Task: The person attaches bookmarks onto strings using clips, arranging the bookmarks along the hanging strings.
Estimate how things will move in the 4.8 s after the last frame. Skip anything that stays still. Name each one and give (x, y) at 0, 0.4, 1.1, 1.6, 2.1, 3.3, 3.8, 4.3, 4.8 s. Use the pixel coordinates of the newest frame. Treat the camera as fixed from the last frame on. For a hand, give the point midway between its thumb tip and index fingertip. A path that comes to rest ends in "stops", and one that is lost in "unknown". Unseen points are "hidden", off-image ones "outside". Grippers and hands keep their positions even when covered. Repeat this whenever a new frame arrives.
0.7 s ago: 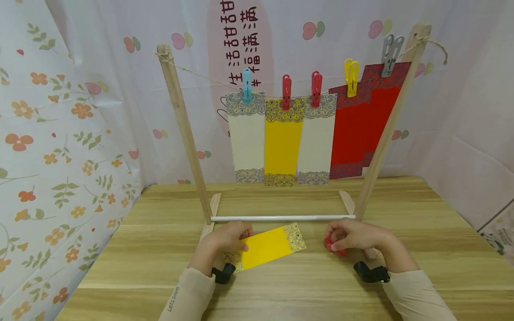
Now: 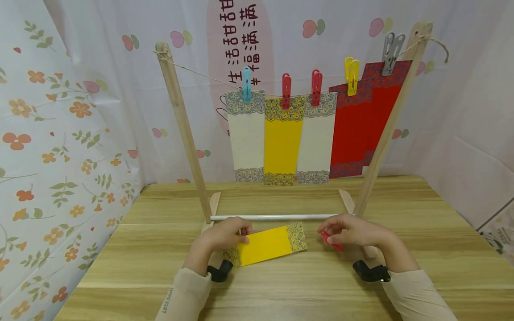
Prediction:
yellow bookmark with lace-patterned ends: (265, 245) (264, 240) (251, 227) (251, 226) (238, 226) (209, 187) (197, 169) (195, 155) (203, 145)
red plastic clip: (332, 240) (328, 235) (322, 231) (313, 231) (304, 226) (254, 175) (238, 146) (227, 113) (227, 82)
left hand: (251, 241) (249, 237) (233, 228) (233, 227) (221, 228) (193, 202) (182, 189) (186, 175) (196, 167)
right hand: (326, 237) (325, 232) (319, 228) (311, 229) (302, 225) (255, 170) (240, 138) (230, 105) (230, 75)

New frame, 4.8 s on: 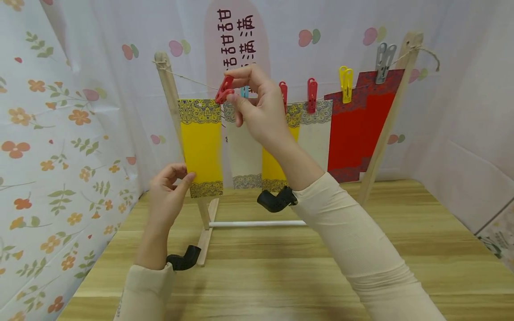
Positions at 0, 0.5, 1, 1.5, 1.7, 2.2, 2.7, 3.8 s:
yellow bookmark with lace-patterned ends: (202, 151) (207, 148) (208, 147) (210, 148) (211, 148) (210, 149) (210, 144) (216, 140)
red plastic clip: (225, 90) (215, 72) (210, 75) (210, 82) (209, 82) (208, 86) stops
left hand: (194, 172) (200, 168) (202, 168) (203, 168) (204, 168) (203, 168) (203, 165) (197, 175)
right hand: (228, 83) (217, 60) (211, 62) (210, 68) (209, 69) (207, 73) (206, 77) (239, 74)

